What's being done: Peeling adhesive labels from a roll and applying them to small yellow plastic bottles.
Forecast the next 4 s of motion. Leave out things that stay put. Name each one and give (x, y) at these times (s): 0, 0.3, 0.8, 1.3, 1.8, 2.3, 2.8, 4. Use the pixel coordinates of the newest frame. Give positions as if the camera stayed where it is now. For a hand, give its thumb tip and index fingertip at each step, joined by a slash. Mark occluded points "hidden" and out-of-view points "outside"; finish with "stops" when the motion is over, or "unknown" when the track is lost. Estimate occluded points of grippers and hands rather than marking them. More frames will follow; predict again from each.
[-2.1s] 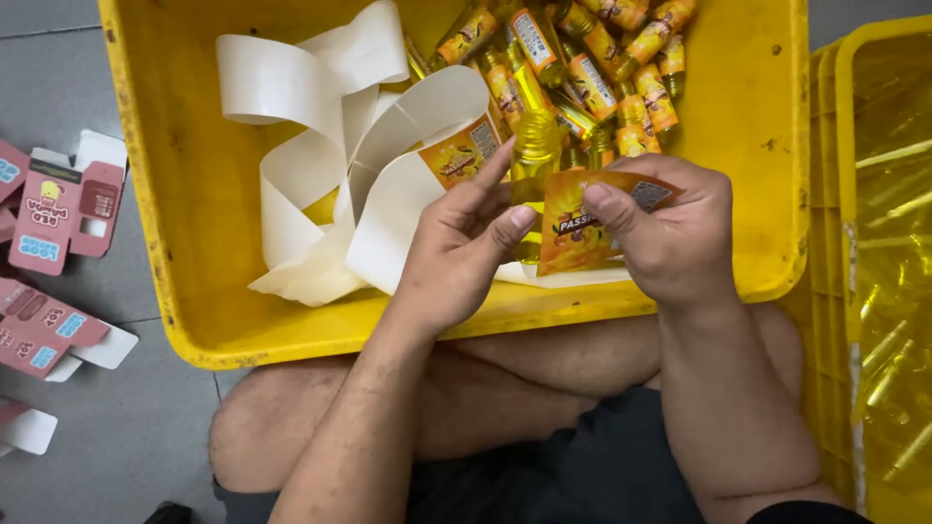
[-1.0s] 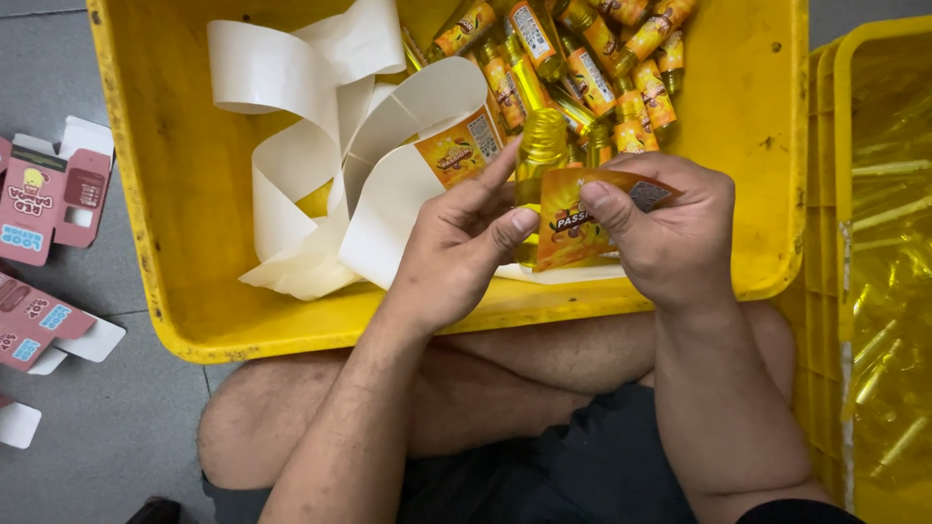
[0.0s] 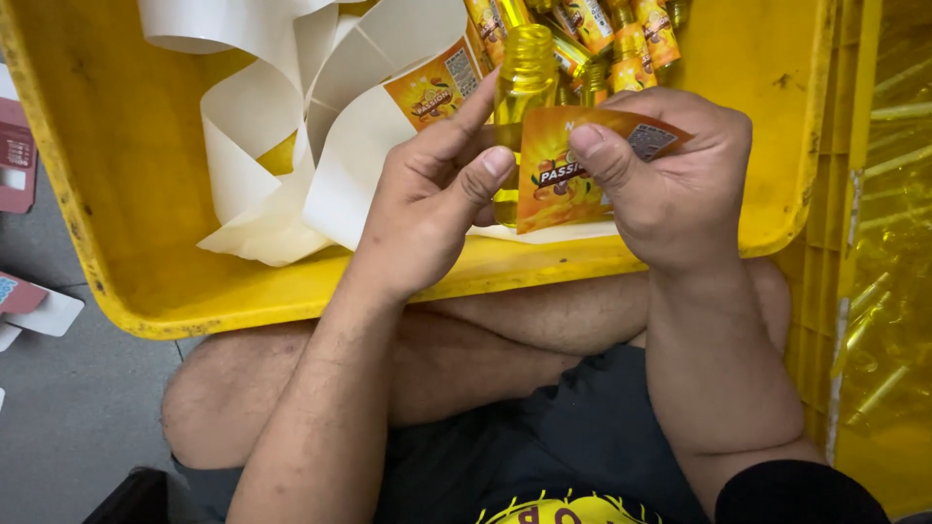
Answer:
small yellow plastic bottle: (523, 116) (518, 121) (511, 124) (511, 124) (517, 130) (517, 131) (516, 129) (494, 157)
orange Passion label: (585, 166) (584, 168) (574, 168) (573, 167) (576, 167) (577, 162) (575, 144) (537, 174)
left hand: (502, 162)/(497, 84) (499, 162)/(497, 88) (496, 162)/(497, 88) (495, 166)/(497, 92) (498, 173)/(502, 94) (494, 177)/(504, 88) (546, 254)/(546, 108) (417, 143)/(527, 139)
right hand: (584, 140)/(594, 130) (579, 144)/(592, 130) (572, 144)/(578, 137) (569, 143)/(577, 133) (572, 148)/(578, 141) (575, 147)/(588, 85) (576, 141)/(624, 28) (547, 182)/(584, 54)

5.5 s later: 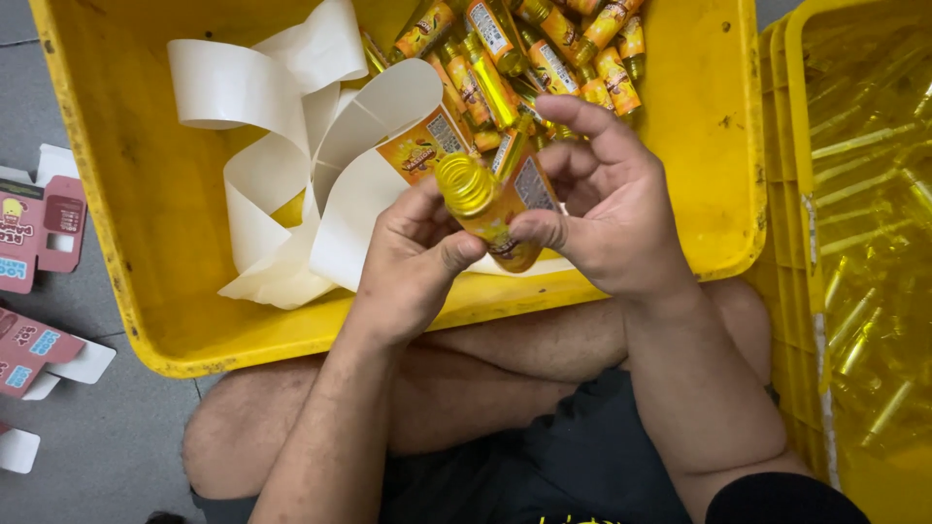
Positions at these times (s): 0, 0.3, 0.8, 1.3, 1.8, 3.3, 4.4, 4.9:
small yellow plastic bottle: (491, 211) (481, 208) (459, 186) (451, 200) (582, 33) stops
orange Passion label: (513, 214) (500, 215) (469, 196) (466, 204) hidden hidden hidden hidden
orange Passion label: (421, 150) (421, 150) (421, 150) (421, 150) (430, 150) (432, 161) (532, 165) (493, 171)
label roll with white backing strip: (376, 215) (376, 215) (376, 215) (376, 215) (404, 212) (384, 193) (390, 188) (389, 184)
left hand: (482, 250)/(483, 178) (486, 245)/(491, 182) (468, 225)/(450, 149) (440, 211)/(420, 183) (412, 179)/(349, 104) (450, 244)/(468, 206) (407, 238)/(421, 167) (490, 261)/(454, 125)
right hand: (520, 236)/(544, 108) (499, 251)/(512, 133) (491, 236)/(493, 172) (496, 233)/(486, 184) (553, 127)/(630, 62) (478, 208)/(470, 196) (568, 126)/(558, 131) (477, 221)/(487, 185)

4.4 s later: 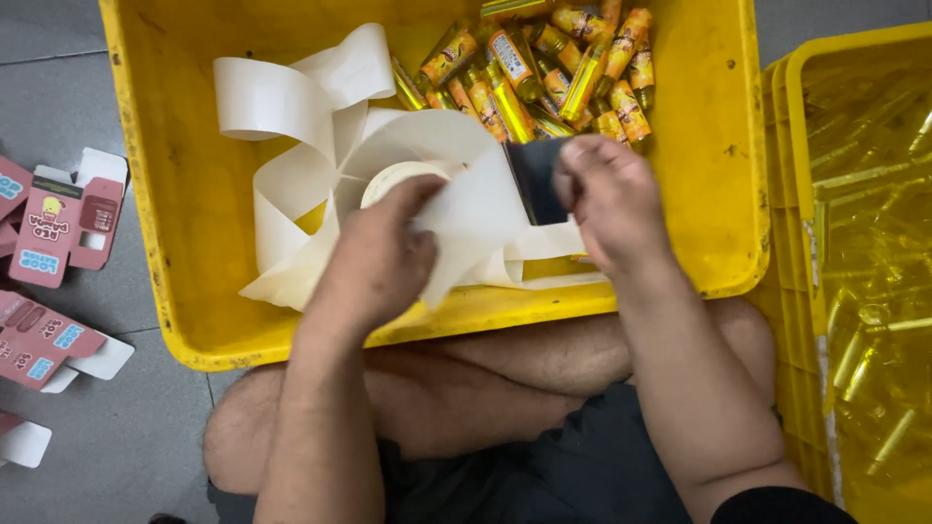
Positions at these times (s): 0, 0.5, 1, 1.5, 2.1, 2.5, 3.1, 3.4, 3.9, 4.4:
small yellow plastic bottle: hidden hidden hidden hidden hidden hidden (586, 163) (369, 162) (416, 183) (414, 195)
orange Passion label: (539, 180) (505, 180) (507, 233) (875, 208) outside outside (895, 211) (616, 189) (521, 201) (515, 242)
left hand: (421, 246)/(436, 181) (498, 267)/(470, 141) (486, 257)/(471, 162) (685, 282)/(712, 230) (859, 267)/(862, 252) (872, 271)/(869, 262) (588, 219)/(599, 177) (381, 189)/(354, 135) (405, 195)/(419, 152) (405, 203)/(404, 140)
right hand: (573, 148)/(564, 152) (487, 228)/(497, 196) (524, 230)/(537, 241) (855, 263)/(876, 240) (861, 331)/outside outside (861, 240)/(908, 182) (612, 199)/(640, 172) (531, 207)/(546, 174) (522, 245)/(538, 215)

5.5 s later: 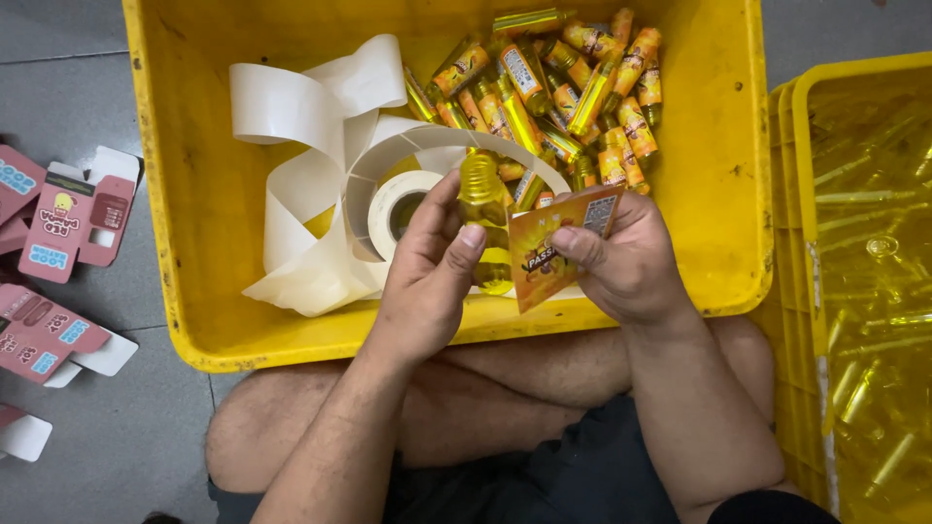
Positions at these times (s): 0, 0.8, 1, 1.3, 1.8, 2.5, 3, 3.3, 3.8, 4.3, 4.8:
small yellow plastic bottle: (486, 221) (498, 233) (502, 234) (501, 235) (499, 236) (498, 237) (498, 239) (497, 240) (499, 243) (496, 243) (486, 245)
orange Passion label: (561, 243) (566, 238) (568, 240) (563, 247) (557, 250) (552, 254) (549, 255) (545, 256) (544, 258) (542, 252) (529, 262)
left hand: (466, 235)/(461, 174) (484, 248)/(485, 182) (486, 250)/(490, 185) (481, 247)/(490, 181) (482, 246)/(491, 179) (480, 253)/(488, 192) (481, 254)/(490, 188) (478, 253)/(497, 191) (484, 258)/(502, 182) (526, 318)/(500, 185) (463, 245)/(509, 204)
right hand: (563, 238)/(562, 223) (566, 238)/(567, 217) (571, 233)/(571, 219) (564, 239)/(566, 227) (558, 239)/(558, 231) (556, 241)/(557, 234) (552, 243)/(554, 237) (549, 245)/(551, 238) (545, 247)/(547, 241) (548, 247)/(547, 233) (524, 257)/(529, 260)

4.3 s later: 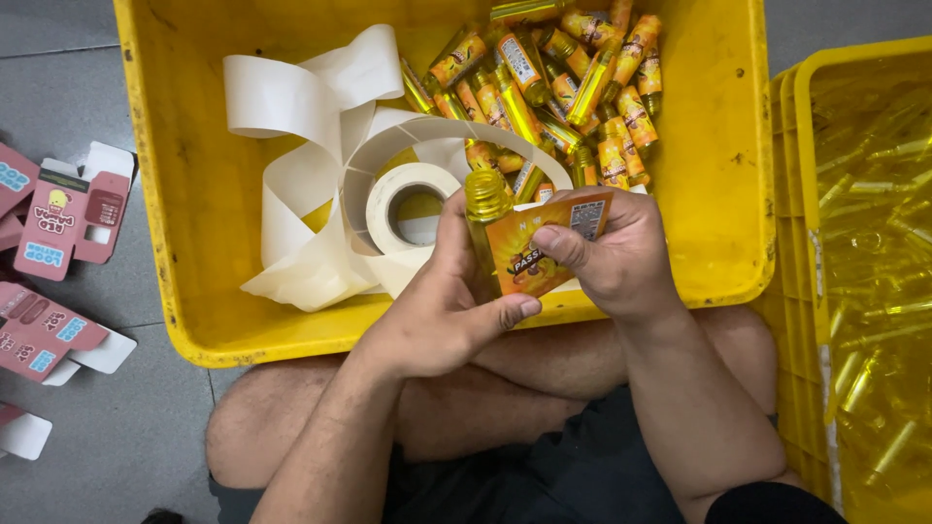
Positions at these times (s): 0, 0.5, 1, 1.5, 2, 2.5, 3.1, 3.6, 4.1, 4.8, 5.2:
small yellow plastic bottle: (494, 236) (483, 238) (496, 255) (504, 263) (508, 259) (516, 253) (507, 259) (444, 237) (450, 228) (441, 234) (451, 234)
orange Passion label: (540, 245) (527, 254) (525, 263) (524, 267) (525, 265) (532, 258) (522, 267) (465, 242) (469, 232) (462, 242) (466, 241)
left hand: (525, 312)/(497, 177) (459, 238)/(506, 196) (436, 253)/(524, 223) (495, 279)/(535, 220) (499, 282)/(511, 235) (523, 296)/(536, 234) (512, 287)/(524, 215) (439, 228)/(434, 215) (476, 229)/(450, 207) (460, 226)/(432, 217) (469, 227)/(442, 218)
right hand: (546, 239)/(545, 225) (522, 250)/(527, 253) (533, 231)/(529, 244) (532, 233)/(525, 244) (530, 249)/(526, 249) (526, 258)/(534, 223) (507, 308)/(508, 221) (488, 256)/(500, 206) (486, 263)/(490, 210) (492, 248)/(480, 218) (490, 241)/(478, 222)

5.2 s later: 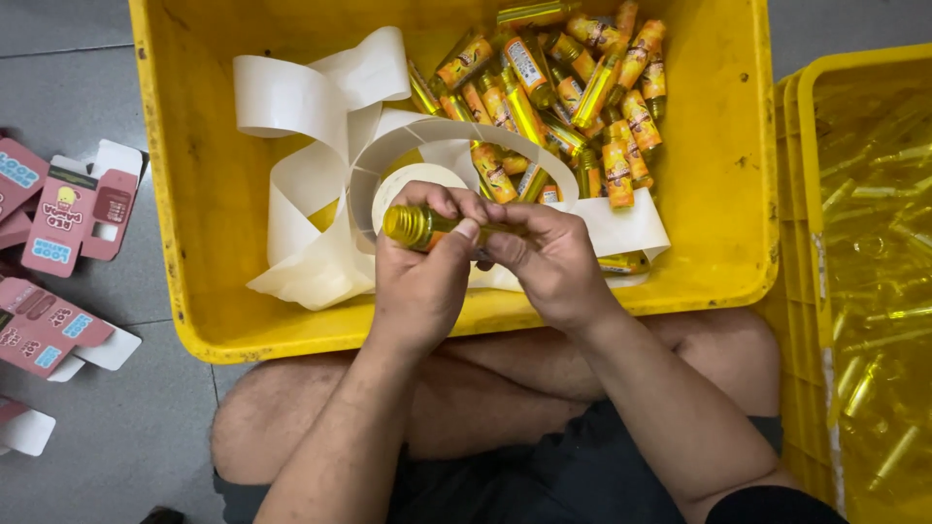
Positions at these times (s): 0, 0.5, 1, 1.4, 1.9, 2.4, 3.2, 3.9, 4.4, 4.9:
small yellow plastic bottle: (454, 234) (455, 199) (522, 25) (522, 25) (522, 25) (522, 25) (522, 25) (522, 25) (522, 25) hidden
orange Passion label: (469, 242) (465, 205) (519, 25) (519, 25) (519, 25) (519, 25) (519, 25) (519, 25) (519, 25) hidden
orange Passion label: hidden hidden hidden (456, 135) (462, 191) (455, 204) (758, 126) (792, 370) outside outside
left hand: (472, 227)/(446, 217) (471, 182)/(429, 142) (502, 250)/(488, 199) (525, 212)/(492, 172) (489, 253)/(506, 221) (474, 278)/(515, 255) (453, 235)/(437, 175) (745, 381)/(753, 322) outside outside
right hand: (493, 241)/(481, 222) (493, 229)/(485, 206) (553, 183)/(576, 136) (521, 222)/(518, 193) (517, 231)/(512, 195) (514, 249)/(505, 238) (848, 136)/(816, 124) (788, 426)/(878, 351) (910, 438)/(905, 431) outside

